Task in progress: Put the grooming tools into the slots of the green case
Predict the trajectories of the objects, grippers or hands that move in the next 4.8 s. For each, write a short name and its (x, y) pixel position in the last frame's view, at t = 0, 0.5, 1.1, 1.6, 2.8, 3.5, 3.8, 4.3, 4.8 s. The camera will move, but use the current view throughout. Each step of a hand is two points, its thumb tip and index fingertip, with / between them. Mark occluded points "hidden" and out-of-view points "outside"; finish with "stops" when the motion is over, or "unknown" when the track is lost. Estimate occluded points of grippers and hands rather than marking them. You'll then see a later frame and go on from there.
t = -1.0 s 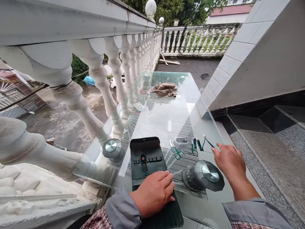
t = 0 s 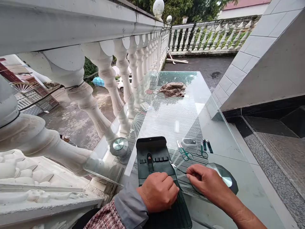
green cuticle nipper: (177, 169) (173, 168) (169, 161) stops
large nail clipper: (210, 147) (210, 147) (210, 147) (210, 147) (210, 145) (208, 146) (214, 140) (168, 147) (158, 147)
left hand: (177, 189)/(170, 193) (173, 182)/(168, 187) (167, 177)/(167, 180) (167, 176)/(167, 177) (167, 175)/(168, 172) (166, 175)/(168, 173) (167, 175)/(168, 174) (167, 178)/(168, 173) (166, 181)/(167, 176)
right hand: (190, 174)/(191, 180) (182, 172)/(182, 177) (178, 170)/(175, 168) (178, 167)/(177, 171) (213, 149)/(212, 145) (212, 149)/(212, 149) (212, 144)/(213, 142) (169, 150)/(171, 137) (160, 148)/(159, 141)

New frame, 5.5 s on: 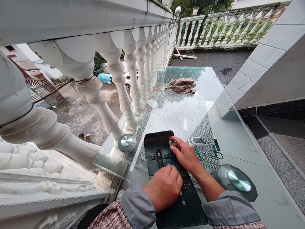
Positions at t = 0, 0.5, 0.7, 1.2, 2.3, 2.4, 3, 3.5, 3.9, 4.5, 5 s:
large nail clipper: (170, 145) (170, 153) (169, 154) (172, 156) (166, 160) stops
small nail clipper: (217, 144) (217, 144) (217, 144) (217, 144) (212, 137) (200, 140) (171, 147) (166, 145) (165, 147) (166, 154) (167, 156)
left hand: (177, 181)/(177, 177) (176, 180)/(177, 179) (176, 181)/(176, 179) (176, 178)/(177, 175) (179, 181)/(180, 173) (178, 182)/(179, 175) (176, 184)/(176, 180) (177, 185)/(176, 178) (177, 184)/(176, 179) (175, 183)/(174, 184) (174, 183)/(173, 185)
right hand: (172, 146)/(168, 139) (170, 146)/(168, 148) (170, 145)/(168, 149) (173, 145)/(170, 147) (211, 137)/(212, 133) (200, 140)/(199, 135) (169, 147)/(167, 141) (166, 145)/(163, 139) (166, 145)/(160, 141) stops

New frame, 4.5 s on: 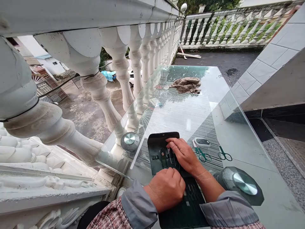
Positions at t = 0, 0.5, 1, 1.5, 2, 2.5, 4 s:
small nail clipper: (171, 153) (172, 155) (176, 157) stops
teal-handled scissors: (202, 154) (202, 154) (202, 154) (202, 154) (202, 154) (203, 155) (196, 187)
left hand: (180, 183)/(178, 184) (179, 183)/(177, 185) (178, 181)/(177, 183) (176, 180)/(177, 184) (178, 181)/(177, 183) (177, 182)/(177, 183) (183, 182)/(188, 173)
right hand: (171, 143)/(165, 142) (171, 143)/(166, 141) (202, 141)/(199, 138) (220, 157)/(217, 157) (203, 155)/(205, 157) (207, 157)/(206, 159) (189, 172)/(192, 175)

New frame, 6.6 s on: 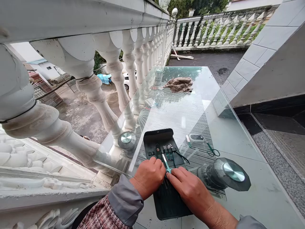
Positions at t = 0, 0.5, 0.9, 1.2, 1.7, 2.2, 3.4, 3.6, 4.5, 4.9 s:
teal-handled scissors: (168, 167) (168, 166) (167, 163) (166, 159) stops
slim silver and green manicure tool: (189, 142) (189, 142) (189, 142) (189, 142) (189, 142) (189, 142) (188, 138) (188, 143) (193, 148) (193, 148)
left hand: (159, 168)/(159, 172) (159, 168)/(159, 173) (159, 168)/(159, 173) (159, 167)/(160, 173) (161, 168)/(160, 173) (162, 168)/(162, 173) (174, 184)/(172, 183) (177, 189)/(173, 187) (179, 191)/(173, 189) (179, 192)/(173, 189)
right hand: (173, 177)/(171, 182) (173, 177)/(169, 180) (172, 172)/(167, 171) (172, 165)/(172, 168) (172, 164)/(174, 170) (170, 167)/(171, 173) (188, 144)/(185, 142) (193, 146)/(186, 143) (216, 141)/(215, 141) (210, 146)/(212, 149)

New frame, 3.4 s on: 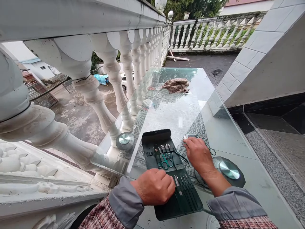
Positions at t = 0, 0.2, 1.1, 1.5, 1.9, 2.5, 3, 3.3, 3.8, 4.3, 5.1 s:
dark green scissors: (212, 151) (212, 151) (212, 151) (207, 151) (205, 149) (202, 148) (202, 150) (206, 156) (214, 169) (220, 202) (189, 200)
slim silver and green manicure tool: (185, 138) (186, 143) (190, 148) stops
left hand: (173, 184)/(170, 183) (176, 189)/(171, 187) (177, 191)/(172, 189) (178, 191)/(172, 189) (178, 192)/(173, 191) (178, 192)/(174, 190) (178, 189)/(173, 190) (178, 187)/(174, 188) (178, 186)/(177, 184) (181, 188)/(180, 186) (178, 190)/(183, 183)
right hand: (186, 144)/(182, 142) (191, 146)/(184, 143) (212, 141)/(211, 141) (206, 146)/(209, 148) (208, 148)/(208, 151) (205, 146)/(206, 149) (203, 147)/(206, 151) (206, 148)/(206, 151) (212, 185)/(209, 171) (226, 221)/(213, 204) (197, 205)/(185, 196)

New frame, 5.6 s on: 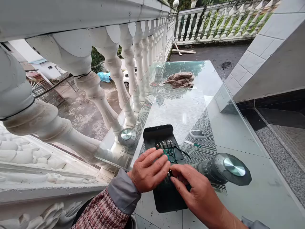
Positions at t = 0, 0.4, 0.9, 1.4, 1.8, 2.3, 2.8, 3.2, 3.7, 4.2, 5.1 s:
dark green scissors: (171, 173) (175, 166) (163, 160) (160, 162) (155, 165) (153, 163) (153, 164) (152, 162) (149, 157) stops
left hand: (166, 172)/(172, 166) (170, 167)/(166, 150) (164, 163)/(162, 154) (161, 160)/(157, 159) (152, 154)/(150, 147) (147, 151)/(147, 142) (146, 151)/(146, 141) (147, 151)/(147, 141) (147, 151)/(148, 141) (147, 153)/(153, 148) (149, 152)/(154, 148)
right hand: (175, 177)/(170, 174) (179, 171)/(174, 164) (171, 169)/(167, 163) (166, 170)/(161, 161) (162, 180)/(154, 172) (157, 174)/(153, 170) (156, 176)/(151, 171) (155, 173)/(150, 168) (152, 165)/(149, 166) (187, 150)/(184, 145) (201, 145)/(200, 144)

